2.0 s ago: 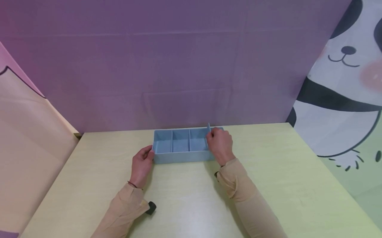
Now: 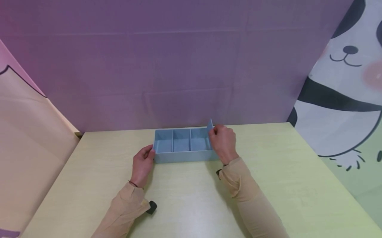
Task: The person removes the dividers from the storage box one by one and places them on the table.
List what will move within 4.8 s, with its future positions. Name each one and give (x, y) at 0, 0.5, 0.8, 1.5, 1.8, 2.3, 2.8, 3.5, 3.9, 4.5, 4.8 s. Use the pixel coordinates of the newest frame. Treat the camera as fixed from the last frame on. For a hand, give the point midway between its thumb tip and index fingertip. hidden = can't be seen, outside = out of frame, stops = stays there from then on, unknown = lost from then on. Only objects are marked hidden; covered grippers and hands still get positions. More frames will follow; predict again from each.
light blue plastic divider: (210, 130) (210, 129) (209, 130) (200, 134) (197, 137) (189, 144) (181, 154) (171, 169) (168, 175) (166, 178) (165, 179)
right hand: (214, 132) (215, 129) (215, 129) (207, 133) (203, 135) (196, 142) (188, 152) (178, 167) (174, 172) (172, 176) (171, 178)

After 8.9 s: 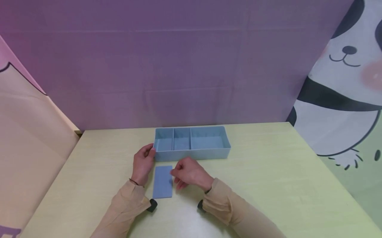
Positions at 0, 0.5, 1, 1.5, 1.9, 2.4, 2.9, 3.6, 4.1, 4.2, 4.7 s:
right hand: (173, 175) (174, 171) (174, 168) (175, 165) (176, 162) (178, 158) (179, 156) (183, 151) (187, 146) (187, 145) (190, 142)

